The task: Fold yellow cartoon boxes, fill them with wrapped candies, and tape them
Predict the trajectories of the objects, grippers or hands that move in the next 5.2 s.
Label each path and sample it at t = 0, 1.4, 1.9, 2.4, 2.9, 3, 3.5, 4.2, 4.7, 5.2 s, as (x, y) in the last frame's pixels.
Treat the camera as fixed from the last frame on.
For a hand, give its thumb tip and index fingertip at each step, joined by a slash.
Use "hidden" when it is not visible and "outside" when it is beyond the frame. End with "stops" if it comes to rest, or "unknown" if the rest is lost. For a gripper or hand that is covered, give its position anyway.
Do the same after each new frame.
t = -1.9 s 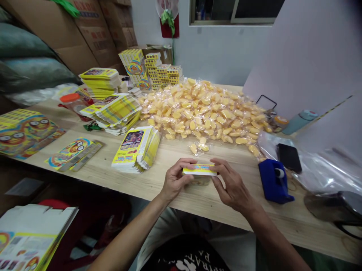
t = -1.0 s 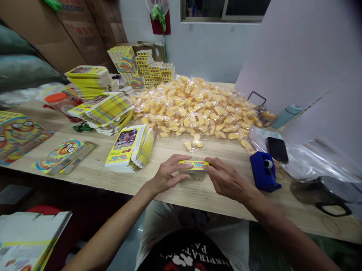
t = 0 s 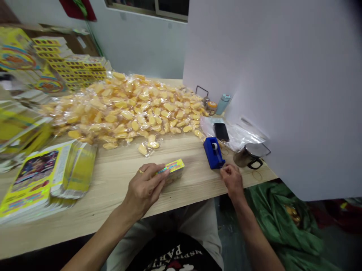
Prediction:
yellow cartoon box: (173, 170) (169, 167) outside outside stops
yellow cartoon box: (34, 175) (34, 175) (34, 175) (29, 184) (84, 187) (100, 188) (135, 187) (153, 199) (142, 224) (142, 229)
left hand: (165, 177)/(172, 173) (162, 178)/(159, 175) outside (36, 189)/(24, 199) (59, 212)/(67, 207) (77, 208)/(80, 202) (118, 210)/(126, 200) (149, 188)/(153, 184) (132, 199)/(135, 190) (133, 200)/(143, 193)

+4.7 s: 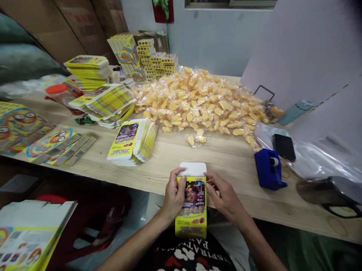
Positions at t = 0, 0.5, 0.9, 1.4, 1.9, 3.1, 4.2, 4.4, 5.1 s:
yellow cartoon box: (192, 203) (195, 207) (194, 213) (194, 215) (191, 223) (209, 167) (218, 173) (220, 172) (179, 166)
left hand: (184, 178)/(185, 172) (187, 179)/(194, 177) (184, 186)/(187, 171) (187, 189)/(190, 182) (184, 208)/(190, 194) (204, 170)/(213, 163) (220, 178)/(218, 174) (219, 176)/(219, 173) (167, 150)/(164, 144)
right hand: (208, 184)/(203, 178) (210, 185)/(207, 190) (209, 188)/(206, 170) (207, 188)/(207, 191) (207, 201)/(205, 204) (281, 184)/(285, 193) (217, 176)/(231, 159) (214, 179)/(231, 163) (157, 120)/(155, 112)

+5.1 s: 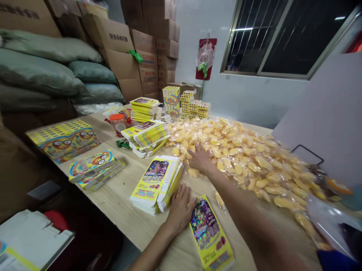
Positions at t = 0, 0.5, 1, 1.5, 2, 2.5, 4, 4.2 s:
yellow cartoon box: (209, 232) (209, 232) outside outside outside outside outside outside
bunch of wrapped yellow candies: (198, 160) (221, 186) (250, 215) stops
wrapped yellow candy: hidden hidden (304, 232) (260, 267) hidden hidden hidden hidden
wrapped yellow candy: hidden hidden (239, 250) (239, 250) (239, 250) (240, 241) hidden hidden
wrapped yellow candy: hidden hidden hidden hidden hidden hidden (232, 258) (237, 247)
left hand: (195, 200)/(191, 188) (192, 199)/(189, 185) outside outside/(235, 250) outside outside/(232, 264) (229, 267)/outside outside/(226, 267)
right hand: (191, 161)/(189, 151) (218, 189)/(211, 179) (302, 244)/(298, 226) outside/(267, 269) outside (252, 246)/(249, 245) (243, 267)/(237, 263) (245, 255)/(239, 249)

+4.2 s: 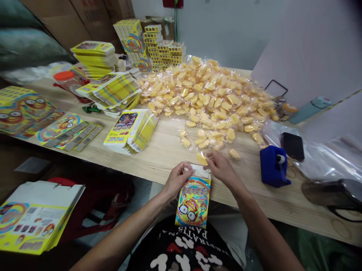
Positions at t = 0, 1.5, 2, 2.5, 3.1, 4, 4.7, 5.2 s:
yellow cartoon box: (193, 199) (192, 200) (194, 200) (194, 199) (195, 199) (193, 200) (196, 159) (197, 162)
wrapped yellow candy: (219, 159) (219, 159) (219, 159) (219, 159) (209, 158) hidden hidden hidden
left hand: (195, 171)/(193, 170) (195, 172)/(197, 176) (197, 177)/(199, 176) (197, 177)/(198, 175) (194, 176)/(195, 165) (193, 170)/(192, 173) (188, 151)/(183, 142) (184, 158)/(184, 144)

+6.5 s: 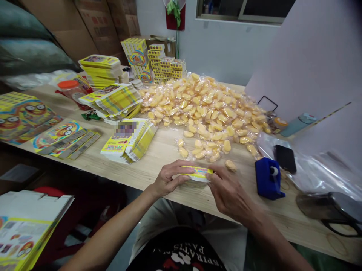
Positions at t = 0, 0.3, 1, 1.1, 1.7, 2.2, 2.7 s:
yellow cartoon box: (196, 175) (196, 175) (194, 175) (195, 175) (203, 175) (228, 175) (229, 175)
left hand: (188, 178)/(195, 173) (189, 176)/(194, 167) (189, 177)/(193, 166) (188, 179)/(196, 172) (196, 176)/(209, 174) (220, 176)/(232, 175) (222, 180)/(232, 178)
right hand: (214, 185)/(205, 181) (212, 177)/(209, 179) (213, 180)/(208, 183) (213, 182)/(209, 182) (232, 185)/(222, 179) (280, 182)/(277, 185) unknown

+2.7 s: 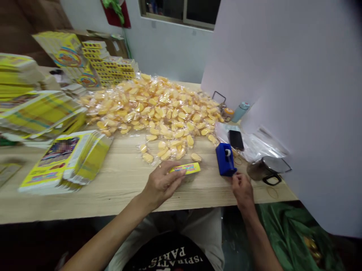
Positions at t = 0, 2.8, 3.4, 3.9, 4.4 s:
yellow cartoon box: (186, 171) outside outside stops
yellow cartoon box: (54, 160) (54, 160) (54, 166) (86, 162) (149, 188)
left hand: (180, 178)/(186, 173) outside (54, 173)/(34, 173) (56, 174)/(64, 173) (132, 208)/(136, 199)

